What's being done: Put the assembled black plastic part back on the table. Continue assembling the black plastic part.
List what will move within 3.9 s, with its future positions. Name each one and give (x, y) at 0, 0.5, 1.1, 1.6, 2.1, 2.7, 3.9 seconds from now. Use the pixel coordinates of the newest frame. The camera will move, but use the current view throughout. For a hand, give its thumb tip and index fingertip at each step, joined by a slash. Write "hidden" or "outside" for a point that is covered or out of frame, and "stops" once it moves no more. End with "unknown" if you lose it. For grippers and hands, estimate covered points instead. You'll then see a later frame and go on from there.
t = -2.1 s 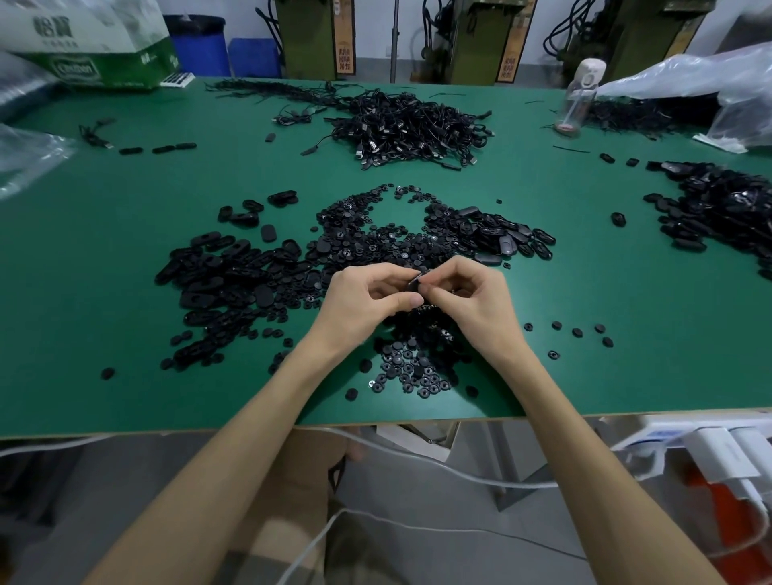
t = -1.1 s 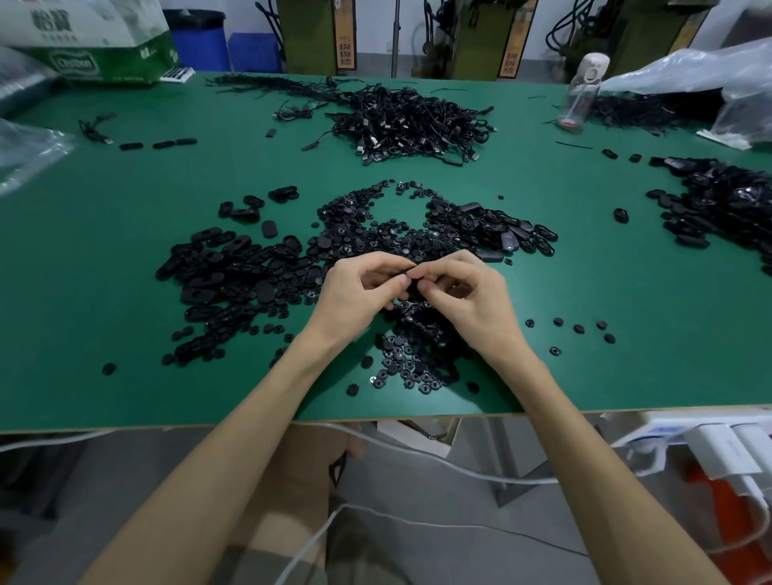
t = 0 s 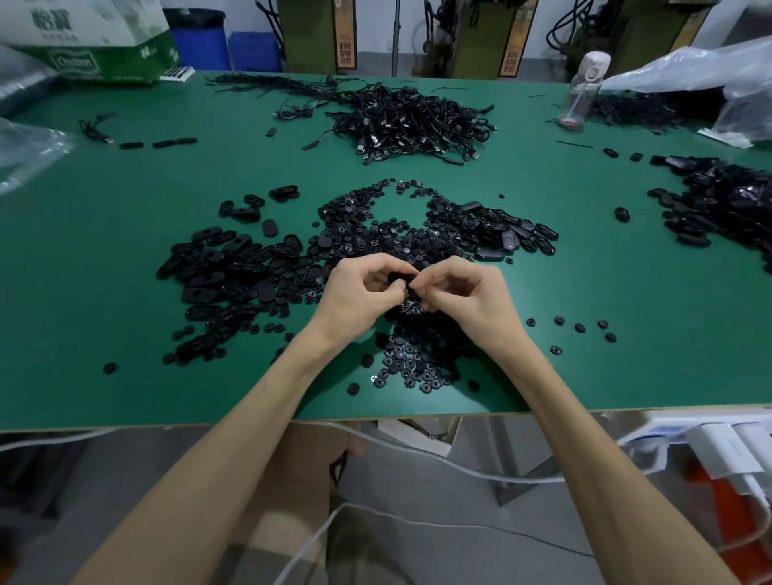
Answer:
black oval plastic shell: (403, 281) (406, 279) (422, 249) (477, 253) (530, 256) stops
black oval plastic shell: hidden hidden hidden hidden (243, 242) (246, 237) (321, 237)
left hand: (401, 284)/(415, 271) (403, 283)/(410, 268) (400, 269)/(403, 246) (229, 253)/(233, 250) (237, 250)/(241, 238) (244, 233)/(238, 224) (316, 237)/(316, 222)
right hand: (422, 291)/(416, 284) (428, 287)/(415, 277) (446, 271)/(437, 246) (477, 263)/(500, 234) (422, 286)/(430, 261) (432, 272)/(431, 272) (404, 298)/(404, 276)

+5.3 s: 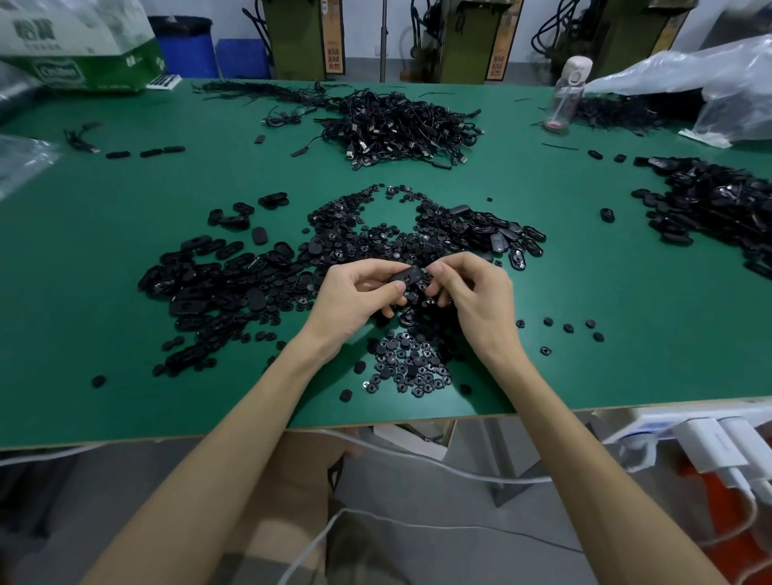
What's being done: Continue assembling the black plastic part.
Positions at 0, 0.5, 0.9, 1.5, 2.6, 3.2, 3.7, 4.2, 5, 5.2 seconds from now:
black oval plastic shell: (409, 277) (398, 271) (399, 280) (402, 273) (394, 268) (398, 267) (404, 280) (405, 280) (412, 276) (411, 276)
small round black button: (428, 273) (418, 272) (422, 276) (417, 276) (401, 292) (416, 276) (411, 281) (411, 282) hidden hidden
left hand: (399, 288)/(406, 269) (384, 281)/(401, 260) (394, 276)/(389, 266) (391, 275)/(382, 272) (383, 268)/(376, 269) (387, 271)/(380, 271) (401, 287)/(391, 282) (403, 290)/(391, 285) (401, 286)/(407, 272) (399, 285)/(406, 272)
right hand: (436, 265)/(431, 274) (431, 275)/(420, 270) (429, 275)/(429, 274) (421, 280)/(422, 273) (408, 295)/(407, 291) (420, 284)/(420, 277) (417, 287)/(417, 282) (420, 286)/(418, 282) (415, 281)/(426, 274) (415, 281)/(423, 276)

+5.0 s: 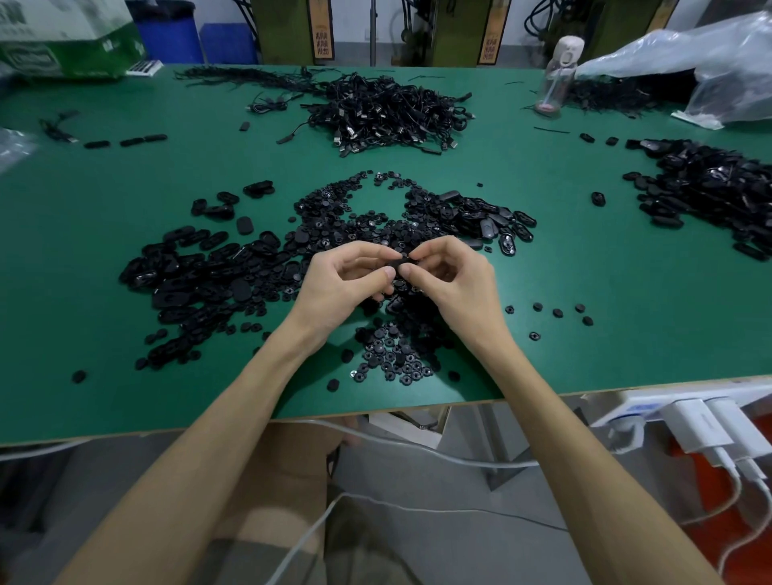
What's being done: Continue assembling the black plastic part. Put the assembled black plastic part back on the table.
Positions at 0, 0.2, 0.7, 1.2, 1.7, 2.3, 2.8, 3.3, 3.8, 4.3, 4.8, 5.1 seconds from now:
black oval plastic shell: (399, 263) (399, 264) (397, 265) (390, 268) (380, 274) (387, 259) (523, 244) stops
black oval plastic shell: hidden hidden hidden hidden hidden hidden hidden (299, 224) (385, 244) (399, 251) (394, 246) (393, 246)
left hand: (388, 274)/(394, 260) (386, 273)/(393, 259) (393, 276)/(394, 266) (388, 277)/(389, 268) (379, 278)/(388, 266) (379, 263)/(381, 247) (262, 249)/(257, 234) (299, 231)/(301, 232) (380, 255)/(395, 253) (389, 263)/(401, 257) (386, 261)/(387, 257) (385, 261)/(387, 261)
right hand: (402, 268)/(413, 261) (402, 268)/(411, 263) (399, 271)/(410, 273) (403, 274)/(402, 272) (398, 280)/(395, 267) (412, 268)/(393, 257) (440, 257)/(469, 215) (395, 281)/(401, 281) (417, 257)/(420, 254) stops

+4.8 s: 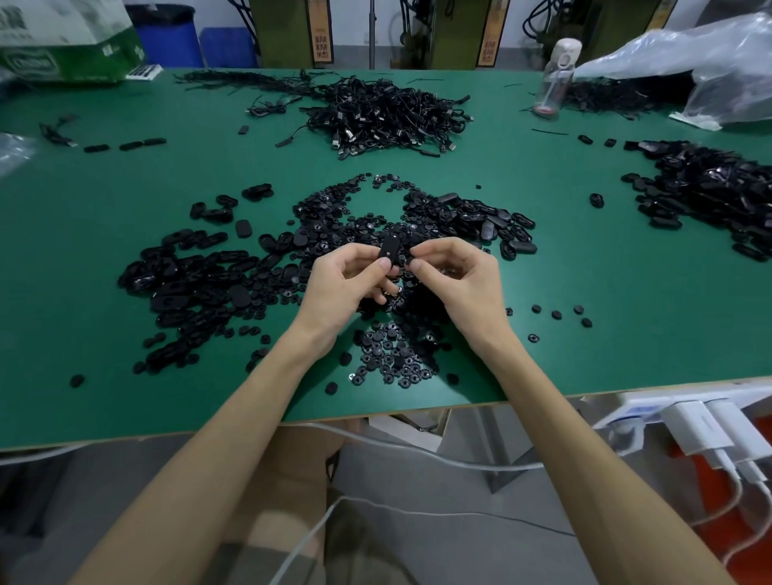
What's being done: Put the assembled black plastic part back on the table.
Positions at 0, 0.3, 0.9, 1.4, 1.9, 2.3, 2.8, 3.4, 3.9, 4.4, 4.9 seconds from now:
black oval plastic shell: (392, 248) (392, 249) (395, 254) (394, 254) (391, 256) (391, 252) (393, 251) (397, 256) stops
left hand: (384, 264)/(386, 260) (383, 264)/(385, 264) (387, 268)/(388, 267) (390, 269)/(390, 268) (388, 267)/(385, 266) (385, 267)/(387, 265) (379, 262)/(386, 265) (383, 264)/(388, 267) stops
right hand: (414, 264)/(416, 255) (414, 265)/(412, 257) (415, 266)/(412, 256) (417, 264)/(410, 254) (412, 265)/(405, 254) (408, 267)/(408, 256) (403, 272)/(403, 265) (411, 264)/(416, 255) (411, 265)/(412, 261) (408, 270)/(409, 268) (410, 265)/(405, 249)

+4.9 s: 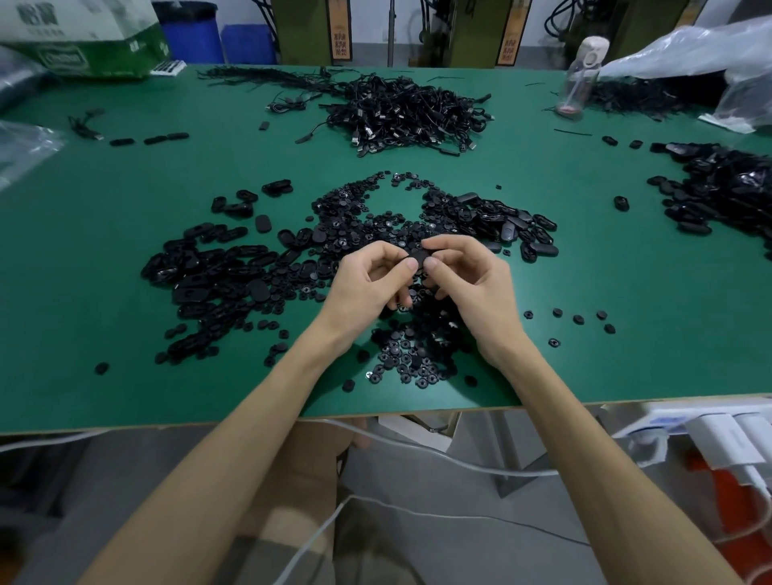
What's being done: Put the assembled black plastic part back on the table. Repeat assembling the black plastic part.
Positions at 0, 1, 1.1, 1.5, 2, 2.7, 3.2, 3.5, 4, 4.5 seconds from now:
black oval plastic shell: (419, 256) (413, 265) (408, 268) (420, 261) (439, 241) hidden hidden hidden hidden hidden
black oval plastic shell: hidden hidden hidden hidden hidden hidden (388, 232) (392, 235) (411, 250) (415, 257)
left hand: (410, 264)/(410, 269) (403, 275)/(412, 270) (402, 276)/(408, 270) (405, 270)/(410, 265) (336, 242)/(356, 225) (265, 245)/(267, 244) (381, 234)/(386, 221) (383, 240)/(389, 227) (398, 255)/(405, 235) (405, 264)/(407, 245)
right hand: (430, 264)/(426, 248) (421, 272)/(422, 260) (418, 275)/(419, 264) (428, 272)/(422, 256) (457, 258)/(452, 232) (423, 267)/(430, 241) (401, 285)/(406, 281) (423, 266)/(423, 268) (431, 263)/(427, 253) (431, 263)/(437, 256)

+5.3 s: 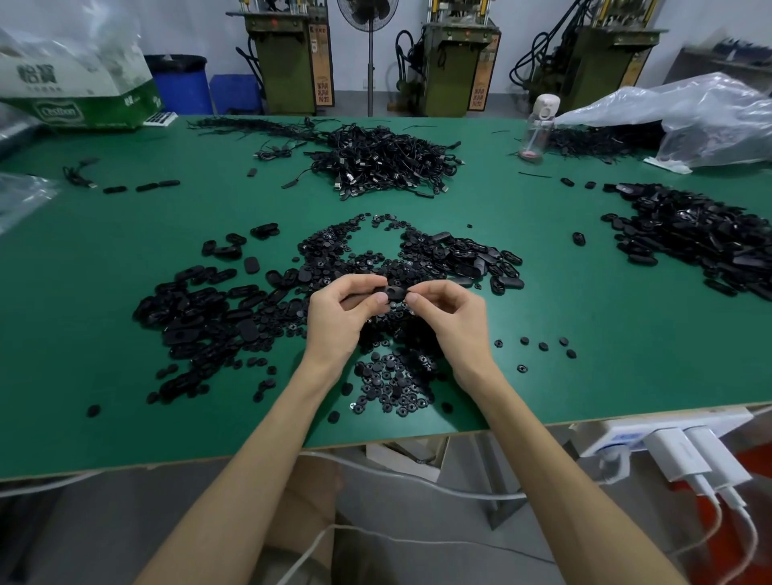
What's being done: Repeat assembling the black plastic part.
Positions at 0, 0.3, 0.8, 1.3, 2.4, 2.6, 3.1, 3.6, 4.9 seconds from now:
black oval plastic shell: (393, 293) (386, 295) (371, 290) (394, 294) (397, 296) (397, 295) (384, 295) (399, 299) (408, 278)
small round black button: (407, 294) (394, 304) (400, 298) (402, 299) hidden hidden hidden hidden hidden
left hand: (383, 298)/(382, 282) (378, 286)/(382, 274) (365, 286)/(372, 274) (395, 307)/(397, 284) (396, 307)/(397, 292) (394, 306)/(393, 293) (381, 297)/(379, 289) (393, 307)/(390, 298) (364, 286)/(375, 278)
right hand: (408, 297)/(411, 293) (396, 307)/(398, 305) (403, 302)/(405, 296) (405, 304)/(405, 300) (409, 302)/(409, 305) (409, 303)/(410, 307) (401, 307)/(386, 291) (408, 300)/(403, 291) (427, 296)/(415, 272)

